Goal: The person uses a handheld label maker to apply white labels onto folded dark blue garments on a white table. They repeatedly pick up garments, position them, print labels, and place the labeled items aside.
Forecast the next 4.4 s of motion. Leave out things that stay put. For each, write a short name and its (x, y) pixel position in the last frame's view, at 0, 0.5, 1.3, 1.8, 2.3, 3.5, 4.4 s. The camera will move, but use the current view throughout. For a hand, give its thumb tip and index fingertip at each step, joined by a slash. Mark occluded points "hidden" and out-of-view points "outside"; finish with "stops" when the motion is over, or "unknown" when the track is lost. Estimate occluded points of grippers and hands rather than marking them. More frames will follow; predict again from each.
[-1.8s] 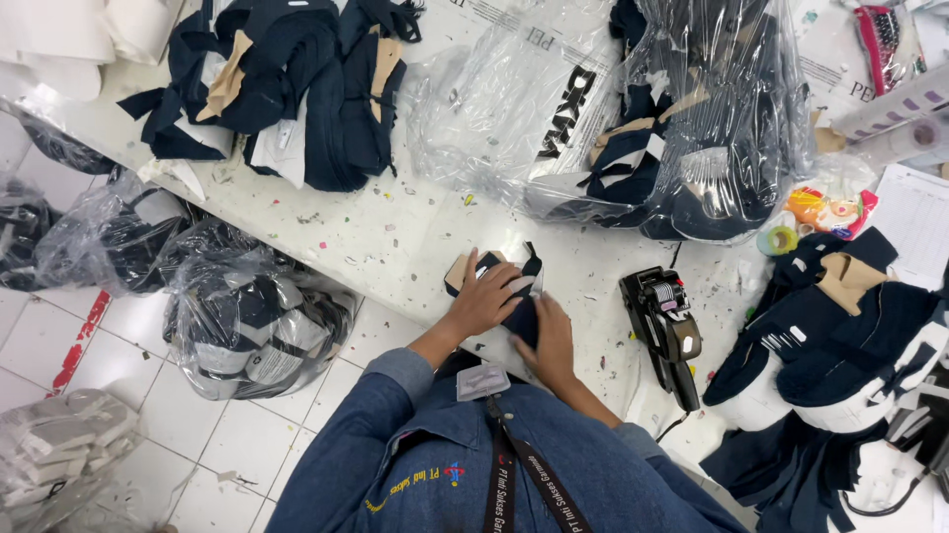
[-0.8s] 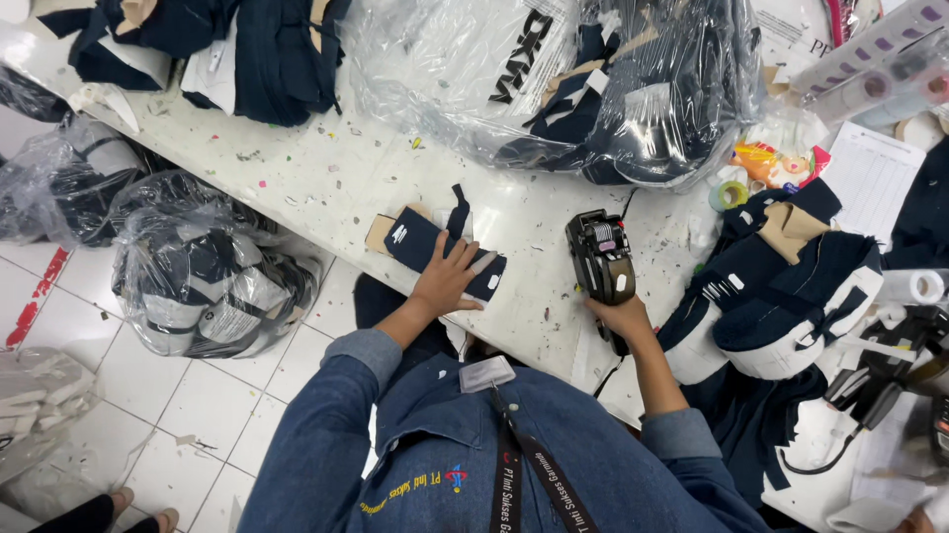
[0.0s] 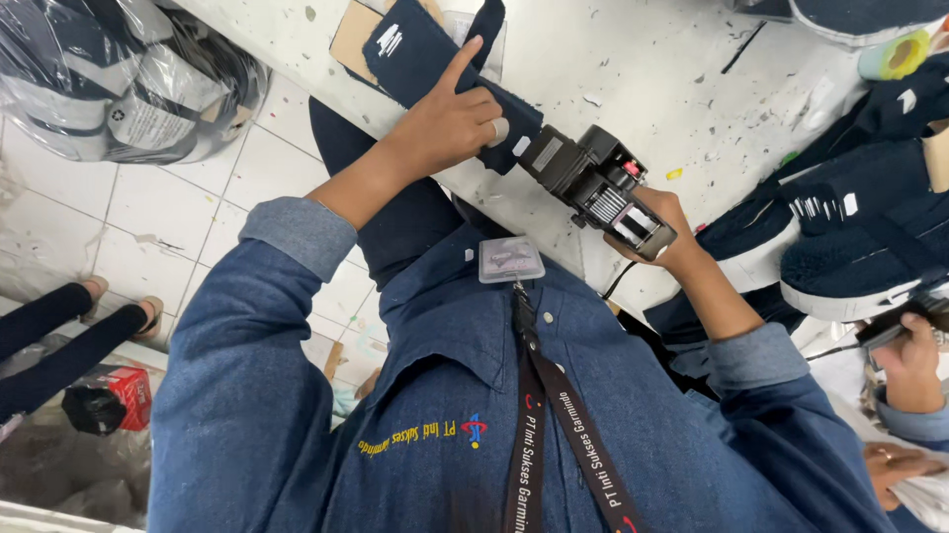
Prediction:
black handheld label gun: (601, 190) (583, 195) (581, 186) (582, 187) (577, 185) (595, 192) (660, 150)
left hand: (490, 110)/(481, 132) (489, 102)/(472, 128) (491, 106)/(476, 129) (486, 106)/(472, 135) (491, 104)/(479, 126) (491, 101)/(476, 130) (473, 98)/(462, 112)
right hand: (608, 225)/(630, 226) (613, 234)/(606, 209) (606, 232)/(605, 197) (612, 229)/(608, 201) (603, 225)/(605, 204) (608, 235)/(609, 205) (645, 208)/(664, 207)

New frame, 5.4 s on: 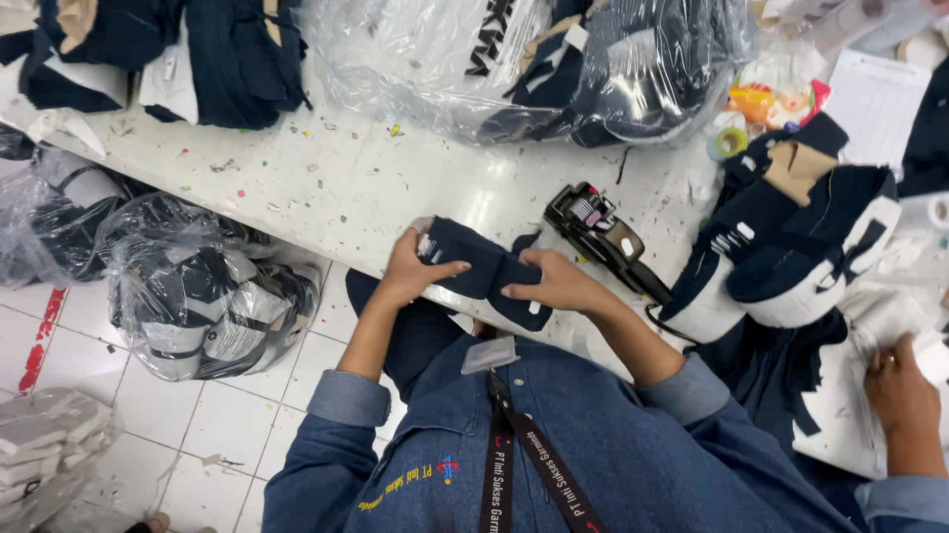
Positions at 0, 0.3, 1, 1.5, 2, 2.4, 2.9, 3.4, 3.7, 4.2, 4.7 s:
black handheld label gun: (602, 237) (602, 237) (602, 237) (591, 225) (591, 320) (589, 321) (594, 314) (576, 314) (578, 316) (590, 318) (592, 317)
stack of narrow navy fabric pieces: (482, 271) (469, 246) (476, 241) (487, 247) stops
left hand: (466, 263)/(435, 227) (470, 246)/(425, 212) (520, 266)/(518, 242) (505, 263)/(502, 259) (506, 255)/(503, 264) stops
right hand: (497, 288)/(512, 281) (475, 246)/(490, 249) (576, 287)/(599, 261) (599, 275)/(618, 270) (610, 351)/(615, 334) (606, 348)/(608, 324) (619, 346)/(618, 320) (603, 338)/(606, 320) (603, 343)/(605, 321) (608, 345)/(610, 323) (616, 341)/(614, 319)

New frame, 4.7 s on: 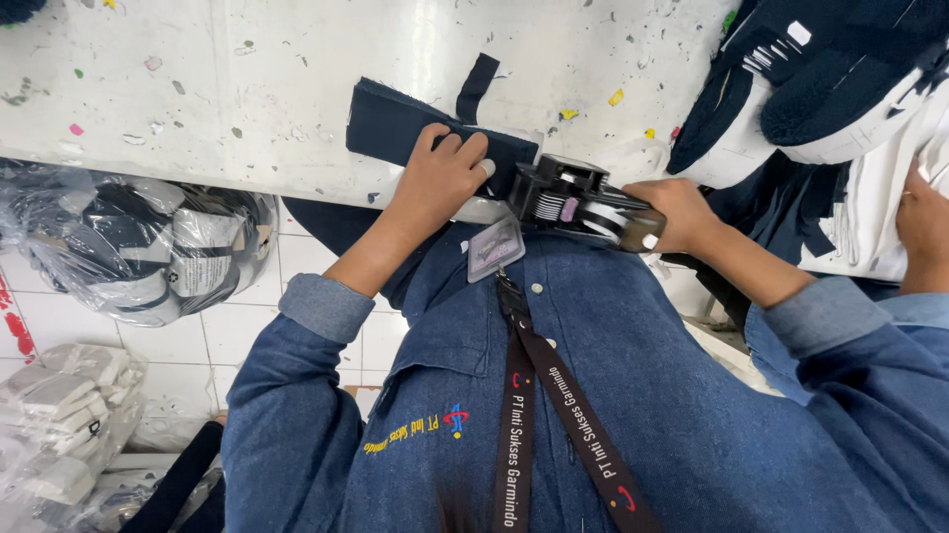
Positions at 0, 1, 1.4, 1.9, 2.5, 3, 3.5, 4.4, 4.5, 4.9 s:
black handheld label gun: (587, 204) (589, 198) (588, 206) (588, 195) (591, 196) (585, 183) (587, 194) (581, 197) (577, 191) (606, 200)
left hand: (474, 159)/(466, 175) (478, 156)/(470, 166) (481, 162)/(471, 178) (478, 158)/(471, 181) (482, 156)/(472, 179) (481, 153)/(472, 176) (485, 160)/(479, 175) (464, 154)/(454, 170) (377, 129)/(386, 116) (491, 161)/(479, 174)
right hand: (617, 228)/(613, 198) (629, 227)/(630, 203) (620, 235)/(616, 203) (620, 230)/(617, 198) (629, 224)/(622, 198) (624, 222)/(630, 201) (616, 218)/(619, 207) (612, 223)/(617, 207) (624, 223)/(631, 210) (629, 232)/(623, 205)

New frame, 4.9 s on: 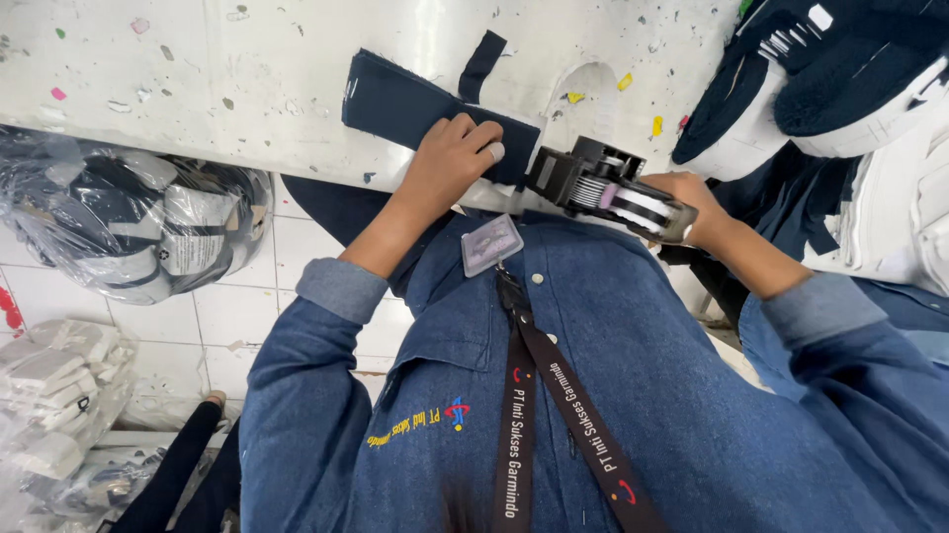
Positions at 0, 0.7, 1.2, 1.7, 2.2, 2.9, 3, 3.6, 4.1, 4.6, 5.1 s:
black handheld label gun: (611, 190) (587, 184) (600, 184) (603, 189) (607, 184) (600, 177) (614, 180) (618, 183) (628, 166) (608, 254) (622, 209)
left hand: (494, 143)/(481, 156) (490, 140)/(478, 155) (491, 142)/(481, 161) (492, 134)/(483, 157) (491, 137)/(484, 156) (490, 135)/(484, 155) (493, 136)/(486, 154) (501, 139)/(495, 153) (492, 146)/(502, 129) (666, 204)/(704, 145) (614, 227)/(596, 176)
right hand: (632, 224)/(628, 196) (622, 215)/(619, 187) (623, 213)/(625, 192) (642, 218)/(639, 189) (631, 215)/(628, 186) (638, 213)/(640, 185) (649, 216)/(653, 193) (647, 224)/(661, 208) (667, 217)/(672, 190) (692, 273)/(709, 145) (693, 232)/(674, 220)

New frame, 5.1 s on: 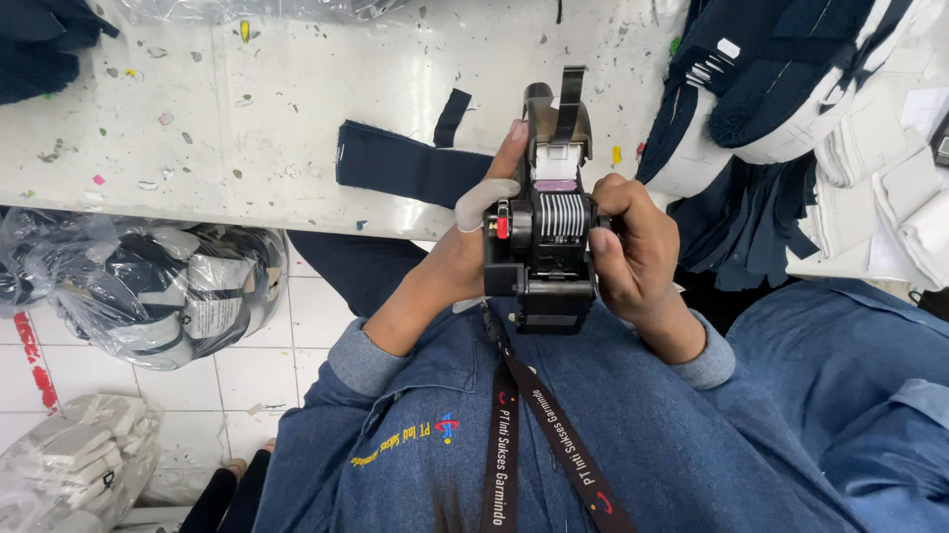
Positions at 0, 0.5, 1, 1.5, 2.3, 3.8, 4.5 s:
black handheld label gun: (546, 222) (513, 235) (498, 236) (497, 222) (559, 214) (568, 123) (575, 135)
stack of narrow navy fabric pieces: (418, 166) (418, 166) (418, 166) (418, 166) (418, 166) (341, 162) (340, 183)
left hand: (543, 238)/(522, 198) (517, 250)/(489, 208) (505, 249)/(469, 213) (505, 237)/(476, 197) (554, 248)/(575, 179) (380, 177)/(325, 127) (313, 204)/(271, 146)
right hand: (599, 233)/(591, 227) (583, 231)/(580, 277) (558, 232)/(547, 262) (554, 230)/(545, 229) (630, 249)/(628, 207) (584, 153)/(590, 109) (330, 194)/(355, 149)

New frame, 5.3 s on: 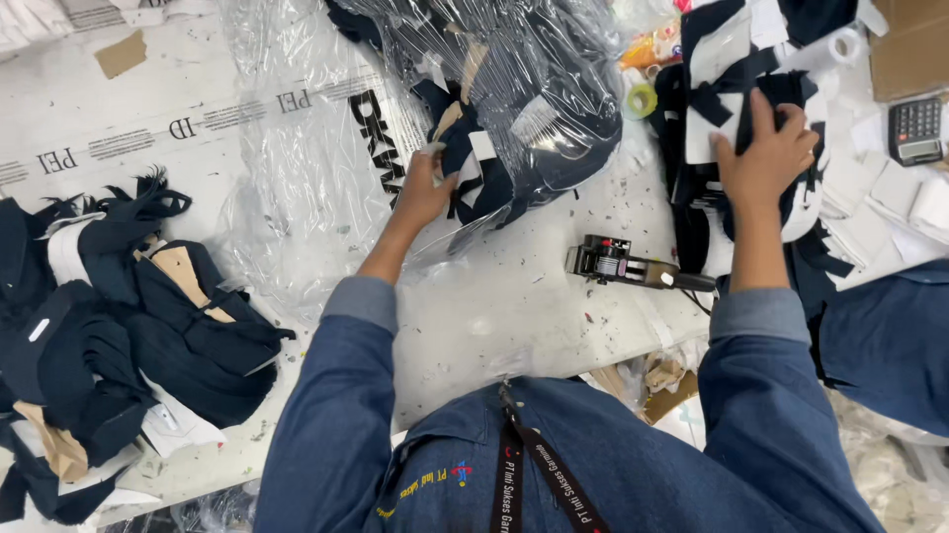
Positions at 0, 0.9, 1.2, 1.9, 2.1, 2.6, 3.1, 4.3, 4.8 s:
stack of narrow navy fabric pieces: (730, 89) (620, 103) stops
tied navy and tan fabric bundle: (466, 151) (439, 141) (368, 237) (416, 348) (428, 356) (439, 358) (450, 341) (492, 341) (501, 357)
left hand: (449, 172)/(445, 150) (436, 111)/(389, 129) (371, 272)/(328, 229) (452, 376)/(401, 374) (447, 379)/(401, 374) (446, 360)/(420, 372) (453, 387)/(435, 390) (477, 352)/(439, 334) (496, 368)/(486, 353)
right hand: (727, 120)/(764, 86) (469, 194)/(467, 179) (461, 276)/(465, 239) (473, 353)/(481, 361) (456, 342)/(462, 334) (469, 378)/(483, 333) (482, 341)/(490, 313) (503, 351)/(504, 353) (562, 341)/(569, 349)

